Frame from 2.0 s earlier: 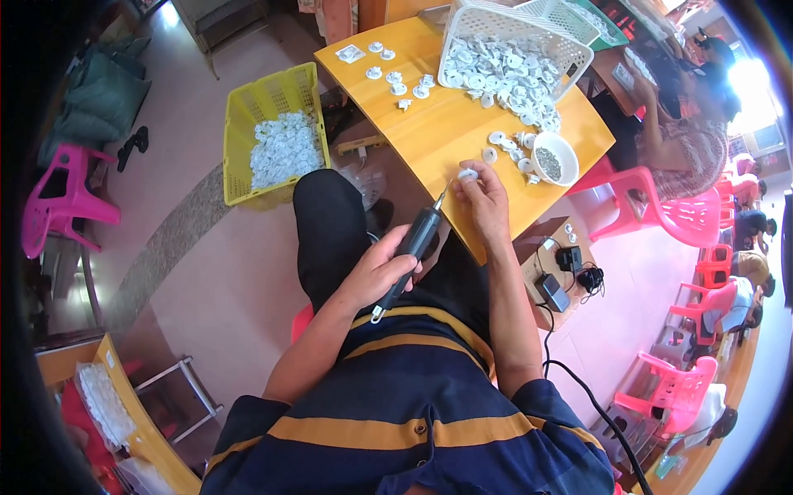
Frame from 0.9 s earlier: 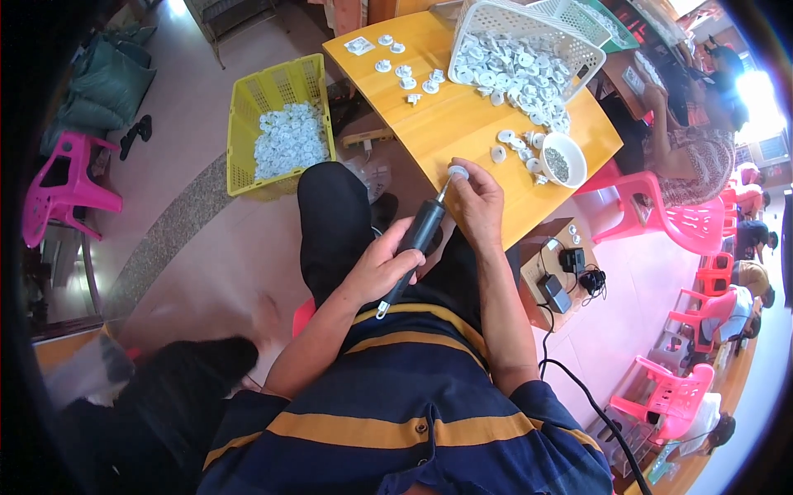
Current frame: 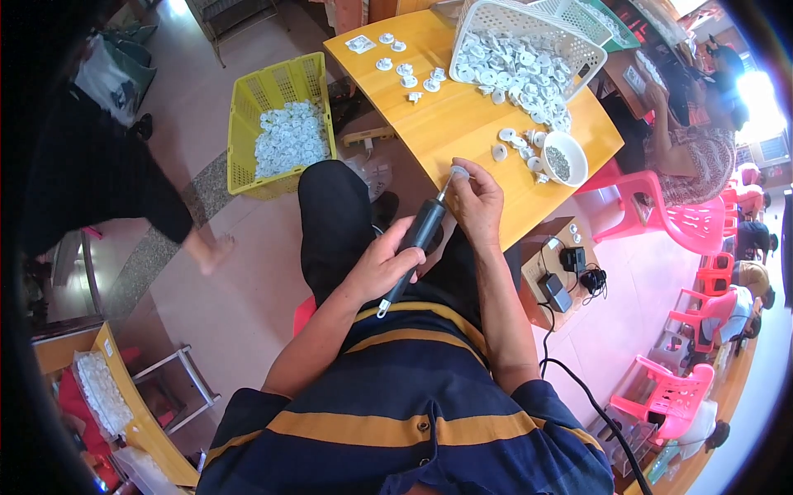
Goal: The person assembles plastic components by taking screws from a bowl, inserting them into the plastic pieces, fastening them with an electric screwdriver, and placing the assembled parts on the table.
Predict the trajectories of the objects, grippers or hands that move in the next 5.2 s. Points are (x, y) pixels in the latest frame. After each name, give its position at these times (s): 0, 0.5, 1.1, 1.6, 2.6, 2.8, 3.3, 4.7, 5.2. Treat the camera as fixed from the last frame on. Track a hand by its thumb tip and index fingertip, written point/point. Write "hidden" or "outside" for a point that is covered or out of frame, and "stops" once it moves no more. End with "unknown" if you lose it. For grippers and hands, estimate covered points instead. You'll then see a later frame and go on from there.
round white plastic piece: (460, 172) (459, 174) (458, 181) (453, 181) hidden hidden hidden (497, 179) (500, 180)
right hand: (455, 174)/(454, 163) (456, 176)/(455, 164) (455, 182)/(453, 171) (449, 182)/(447, 169) (457, 173)/(453, 164) (449, 174)/(446, 165) (441, 197)/(431, 193) (495, 176)/(500, 170) (505, 178)/(502, 170)

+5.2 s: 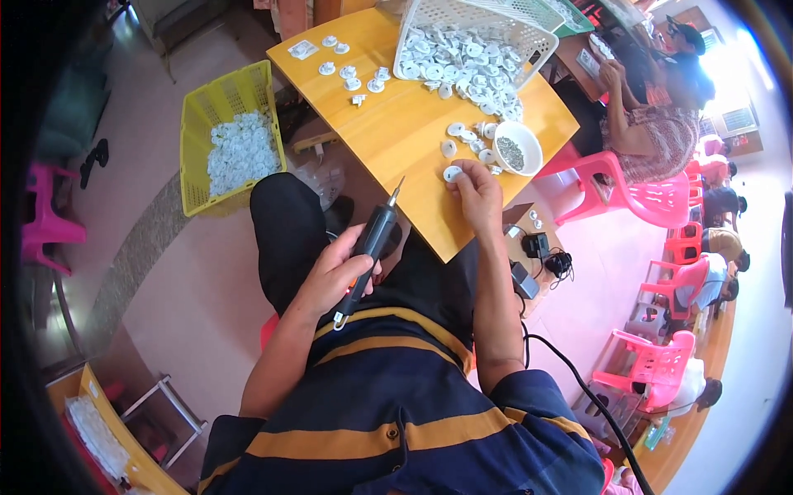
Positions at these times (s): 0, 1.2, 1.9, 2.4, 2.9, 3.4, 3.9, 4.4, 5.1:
black electric screwdriver: (368, 251) (367, 249) (366, 248) (366, 248) (372, 251) (371, 254) (376, 256) (379, 267) (374, 256)
small metal screw: hidden hidden hidden hidden hidden (419, 181) (418, 187) (426, 202) (416, 184)
left hand: (368, 261)/(379, 230) (367, 260)/(377, 231) (366, 260)/(376, 232) (367, 261)/(376, 234) (371, 265)/(383, 231) (375, 265)/(384, 231) (377, 270)/(388, 237) (379, 275)/(394, 252) (372, 266)/(387, 237)
right hand: (456, 173)/(452, 165) (503, 146)/(505, 145) (498, 140)/(502, 140) (507, 133)/(512, 134) (453, 157)/(449, 156) (428, 176)/(425, 176) (421, 185)/(424, 180) (427, 198)/(428, 192) (463, 170)/(467, 159)

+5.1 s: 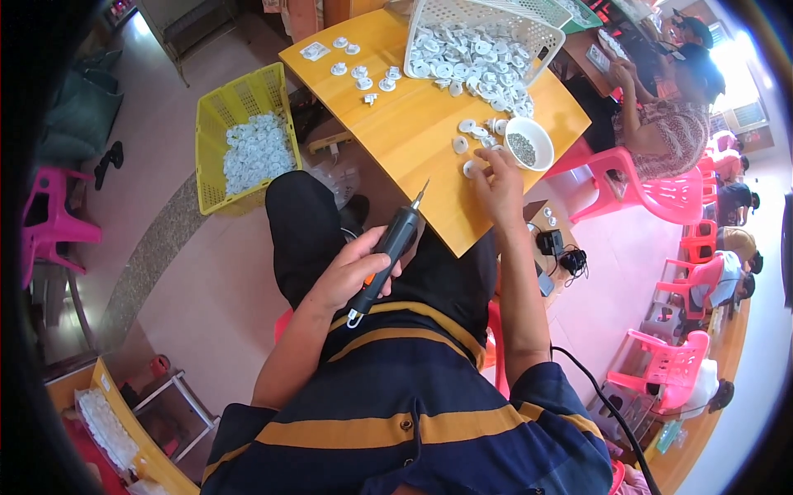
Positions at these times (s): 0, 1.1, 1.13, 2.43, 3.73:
round white plastic piece: (471, 168) (437, 179) (437, 179) (432, 186) (418, 186)
right hand: (476, 166)/(480, 155) (434, 182)/(431, 176) (434, 182)/(431, 176) (431, 188)/(429, 181) (425, 189)/(423, 180)

